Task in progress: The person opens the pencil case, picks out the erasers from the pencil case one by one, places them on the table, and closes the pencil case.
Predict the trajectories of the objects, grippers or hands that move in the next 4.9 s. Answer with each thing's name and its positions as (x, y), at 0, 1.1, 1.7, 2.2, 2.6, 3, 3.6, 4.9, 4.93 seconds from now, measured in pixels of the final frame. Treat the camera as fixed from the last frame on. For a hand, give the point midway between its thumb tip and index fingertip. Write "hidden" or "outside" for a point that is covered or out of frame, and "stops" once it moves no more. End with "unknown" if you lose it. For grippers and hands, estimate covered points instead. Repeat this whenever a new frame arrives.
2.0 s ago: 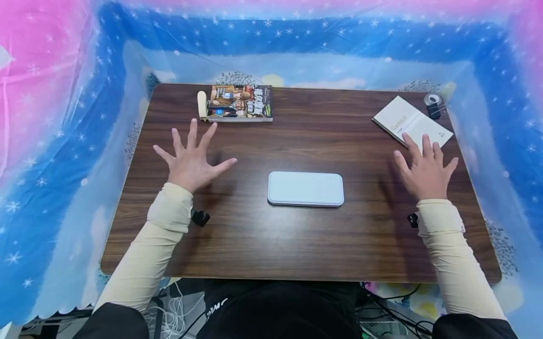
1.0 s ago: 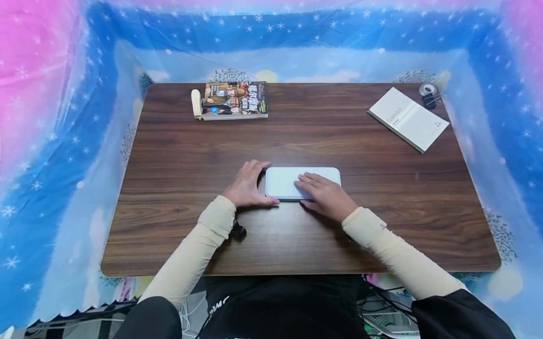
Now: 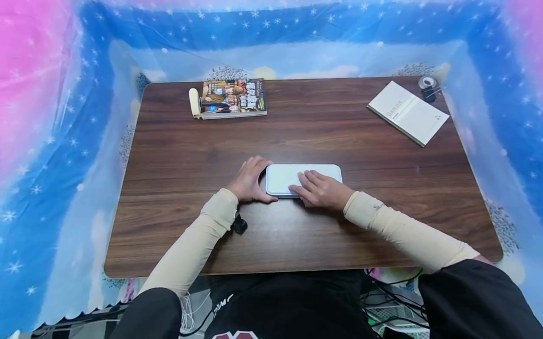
white pencil case: (304, 181) (304, 167) stops
white eraser with markings: hidden (326, 177) (326, 177) (326, 177) (326, 177) (326, 176) (327, 175) (352, 130) (353, 130)
right hand: (290, 188) (328, 134) (327, 140) (326, 141) (332, 139) (325, 174) (324, 174) (347, 130) (347, 130)

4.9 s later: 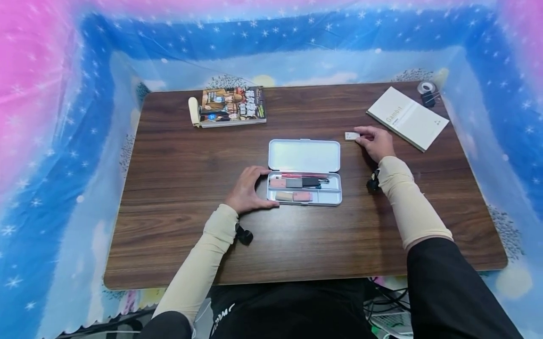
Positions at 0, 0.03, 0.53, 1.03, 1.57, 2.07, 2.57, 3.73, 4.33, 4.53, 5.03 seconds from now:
black eraser: (311, 182) (311, 182) (311, 182) (311, 182) (311, 183) (319, 174) (373, 134) hidden (369, 137) stops

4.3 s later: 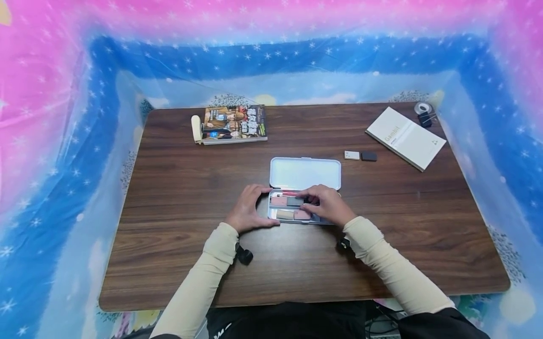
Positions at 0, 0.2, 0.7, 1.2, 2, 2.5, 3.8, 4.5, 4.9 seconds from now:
gray eraser: (295, 202) (295, 202) (300, 197) (360, 165) (372, 167) stops
pink eraser: (279, 202) (279, 202) (279, 202) (279, 202) (279, 202) (279, 202) (279, 199) (331, 172) (375, 174)
right hand: (293, 200) (292, 199) (298, 193) (354, 165) (367, 165) (367, 164) (275, 198) (326, 173) (367, 173)

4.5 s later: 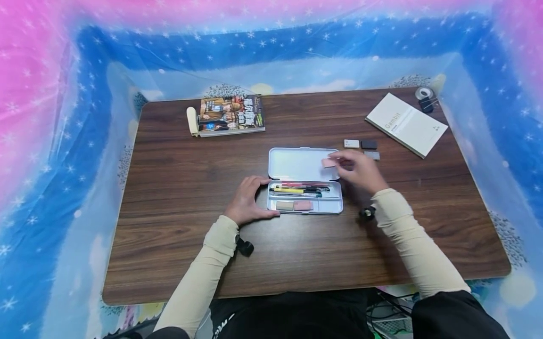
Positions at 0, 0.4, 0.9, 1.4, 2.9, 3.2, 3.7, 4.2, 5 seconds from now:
pink eraser: (330, 163) (375, 163) stops
beige eraser: (285, 205) (285, 205) (285, 205) (285, 205) (286, 205) (287, 201) (334, 175) (373, 177) (375, 179)
right hand: (325, 164) (367, 163) (365, 167) (366, 165) (281, 204) (283, 199) (329, 175) (368, 175) (369, 175)

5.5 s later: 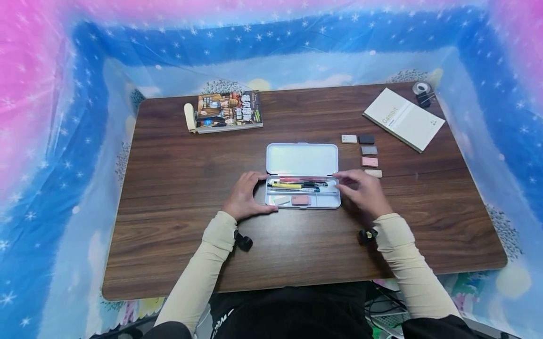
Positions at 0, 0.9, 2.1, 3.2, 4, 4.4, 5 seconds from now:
pink eraser: (300, 200) (300, 200) (384, 146) (384, 141) stops
right hand: (328, 181) (296, 198) (379, 147) (374, 143) (302, 197) stops

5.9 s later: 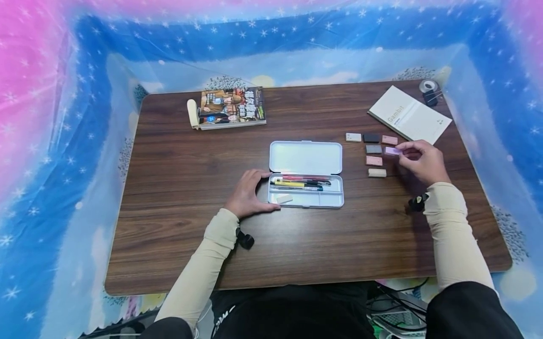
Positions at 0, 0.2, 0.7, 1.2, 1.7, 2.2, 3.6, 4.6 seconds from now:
cream white eraser: (284, 199) (284, 199) (284, 199) (284, 199) (284, 199) (284, 198) (361, 159) (397, 165)
right hand: (387, 154) (388, 153) (387, 153) (372, 149) (295, 190) (282, 199) (355, 160) (391, 163)

